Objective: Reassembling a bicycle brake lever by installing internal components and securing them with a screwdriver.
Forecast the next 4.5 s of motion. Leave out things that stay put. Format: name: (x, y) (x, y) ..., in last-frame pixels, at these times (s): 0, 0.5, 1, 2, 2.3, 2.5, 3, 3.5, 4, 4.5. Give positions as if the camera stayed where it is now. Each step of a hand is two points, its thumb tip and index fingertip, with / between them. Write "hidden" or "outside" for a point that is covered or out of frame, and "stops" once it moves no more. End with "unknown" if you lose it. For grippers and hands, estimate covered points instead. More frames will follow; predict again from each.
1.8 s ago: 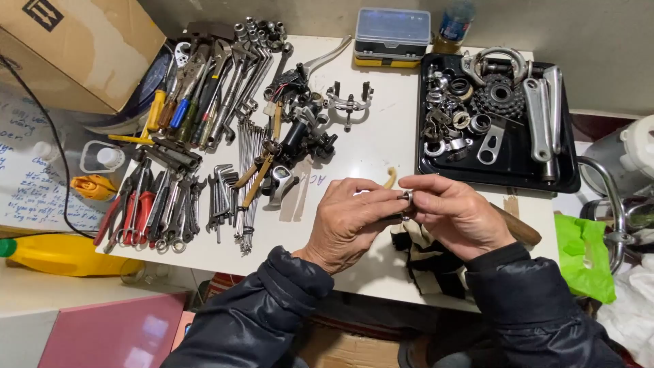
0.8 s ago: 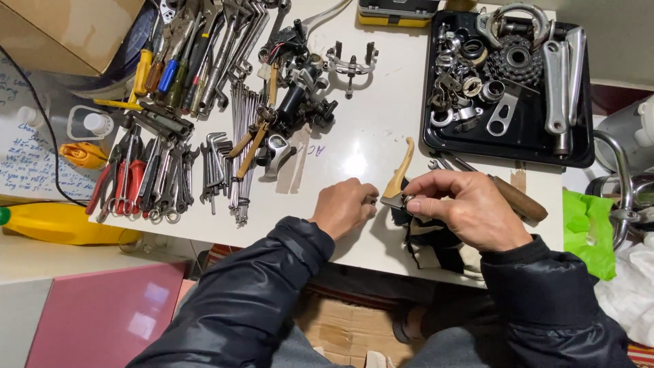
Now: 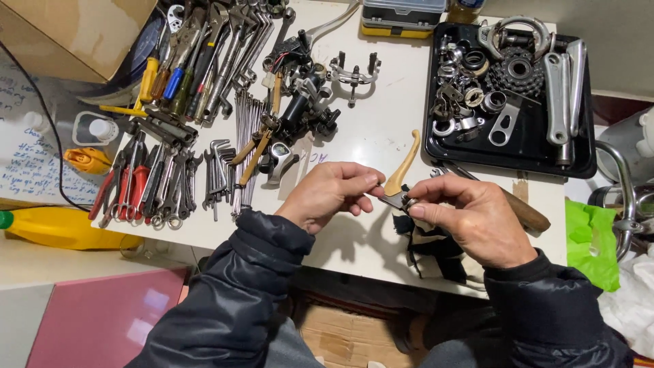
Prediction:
tan-handled brake lever with metal clamp: (399, 182) (393, 187) (394, 191) (393, 195) (394, 197) (396, 197) (401, 197) (406, 197) (409, 199) (409, 204)
left hand: (376, 178)/(382, 180) (392, 191)/(393, 198) (388, 196)/(392, 194) (392, 207)/(401, 200) (388, 200)/(398, 193) (393, 199)/(400, 192) (396, 201)/(404, 192) (398, 201)/(404, 194) stops
right hand: (413, 210)/(409, 198) (400, 216)/(396, 204) (403, 216)/(400, 204) (401, 217)/(398, 206) (405, 211)/(400, 199) (407, 210)/(401, 195) (411, 205)/(416, 196) (416, 200)/(419, 193) (419, 197)/(422, 193) (416, 187)/(415, 197)

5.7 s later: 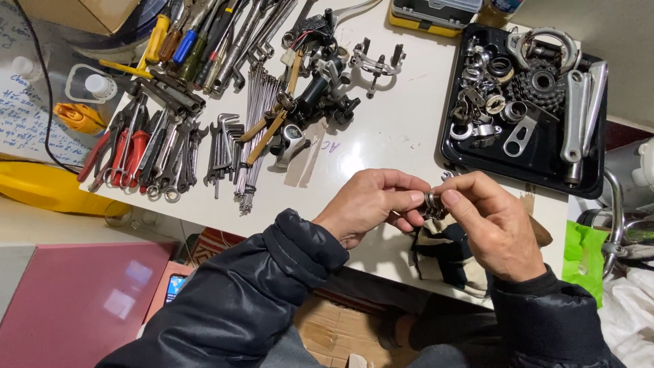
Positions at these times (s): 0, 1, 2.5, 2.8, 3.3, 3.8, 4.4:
tan-handled brake lever with metal clamp: (431, 203) (425, 203) (424, 199) (431, 199) (426, 198) (420, 190) (419, 189)
left hand: (422, 197)/(431, 192) (420, 196)/(422, 187) (419, 190)/(434, 177) (423, 197)/(442, 177) (416, 198)/(434, 172) (407, 195)/(423, 165) (405, 194)/(419, 164)
right hand: (447, 195)/(437, 192) (430, 187)/(432, 203) (442, 186)/(431, 211) (449, 185)/(438, 208) (444, 185)/(436, 210) (433, 200)/(434, 192) (428, 198)/(434, 194)

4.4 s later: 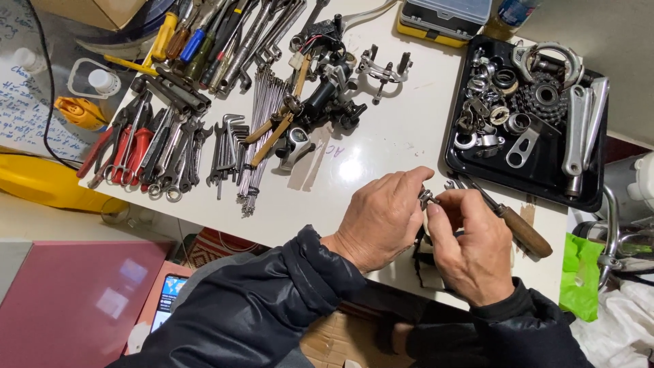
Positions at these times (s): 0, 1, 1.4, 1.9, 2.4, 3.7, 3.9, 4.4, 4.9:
tan-handled brake lever with metal clamp: (425, 198) (427, 197) (428, 198) (431, 201) (431, 202) (428, 204) (428, 206) (428, 205) (432, 212)
left hand: (411, 203)/(427, 174) (410, 201)/(429, 171) (410, 203)/(433, 177) (413, 206)/(443, 179) (423, 207)/(445, 177) (417, 211)/(442, 182) (415, 213)/(443, 179) (418, 212)/(445, 179) (418, 217)/(448, 181)
right hand: (434, 208)/(440, 203) (433, 206)/(437, 203) (433, 206)/(438, 205) (440, 208)/(443, 205) (439, 207)/(443, 203) (435, 210)/(437, 209) (440, 209)/(439, 212) (438, 211)/(441, 206) (440, 207)/(448, 230)

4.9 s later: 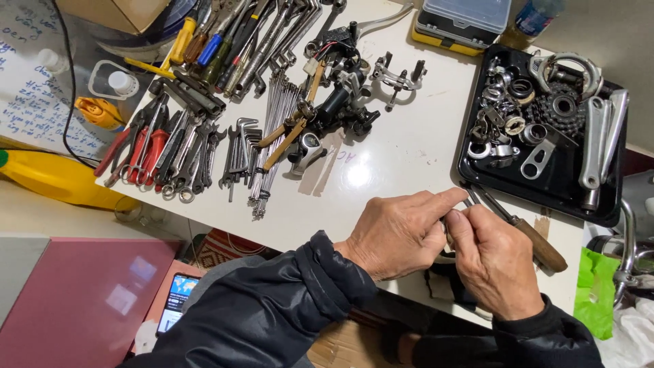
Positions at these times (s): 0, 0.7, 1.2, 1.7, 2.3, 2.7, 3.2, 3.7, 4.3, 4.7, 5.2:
tan-handled brake lever with metal clamp: (446, 221) (445, 219) (445, 222) (442, 219) (438, 216) (437, 219) (432, 228) (431, 221) (410, 197) (409, 194) (398, 184)
wooden-handled screwdriver: (519, 225) (519, 225) (519, 225) (519, 225) (519, 225) (519, 225) (519, 225) (519, 225) (522, 228) (520, 229) (545, 272)
left hand: (431, 225)/(463, 191) (433, 225)/(461, 192) (432, 225)/(459, 193) (430, 225)/(458, 190) (423, 224)/(453, 191) (425, 223)/(452, 188) (431, 229)/(438, 218) (430, 224)/(436, 213) (413, 208)/(414, 193) (407, 197)/(415, 186) (393, 182)/(402, 174)
right hand: (454, 216)/(461, 240) (449, 224)/(452, 227) (452, 218)/(456, 233) (451, 217)/(452, 234) (447, 221)/(451, 229) (448, 224)/(451, 228) (445, 227)/(449, 228) (450, 213)/(448, 217) (541, 271)/(551, 241) (532, 262)/(544, 241) (562, 338)/(577, 288)

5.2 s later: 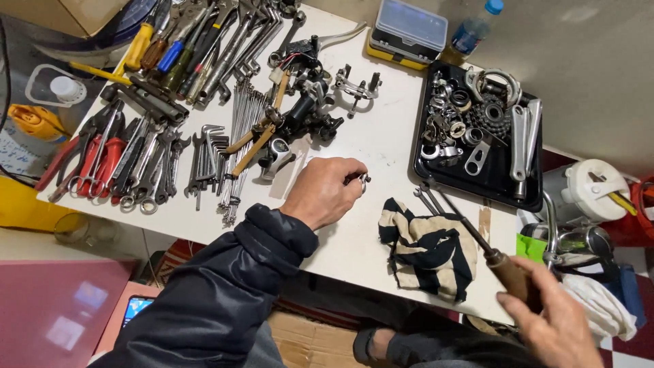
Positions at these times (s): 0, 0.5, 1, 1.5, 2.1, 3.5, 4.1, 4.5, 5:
wooden-handled screwdriver: (486, 248) (444, 262) (433, 256) (435, 257) (435, 255) (423, 255) stops
left hand: (357, 177)/(365, 171) (357, 177)/(365, 174) (360, 180)/(367, 173) (357, 182)/(364, 178) (349, 185)/(352, 193) (350, 182)/(346, 186) (349, 183)/(344, 187) (350, 182)/(348, 186) (352, 184)/(359, 175)
right hand: (503, 302)/(511, 259) (451, 302)/(464, 272) (442, 297)/(453, 267) (444, 295)/(454, 263) (447, 291)/(458, 260) (449, 277)/(446, 299) (445, 272)/(435, 301) (447, 275)/(442, 299) (445, 277)/(432, 299)

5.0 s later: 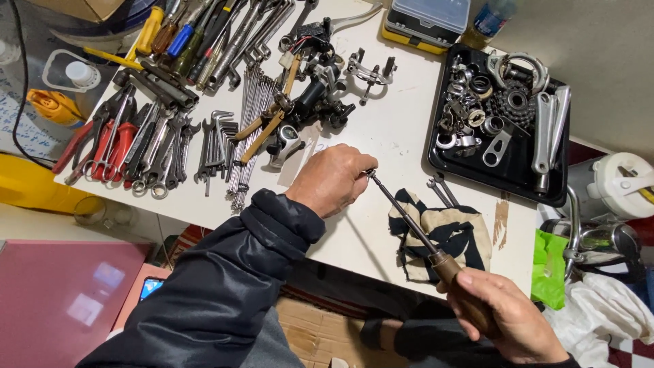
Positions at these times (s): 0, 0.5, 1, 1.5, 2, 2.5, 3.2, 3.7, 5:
right hand: (458, 275)/(443, 296) (455, 271)/(454, 297) (455, 271)/(447, 290) (456, 274)/(440, 263) (451, 278)/(438, 263) (444, 283)/(439, 267) (448, 283)/(458, 294) (452, 275)/(454, 293) (456, 272)/(436, 285)

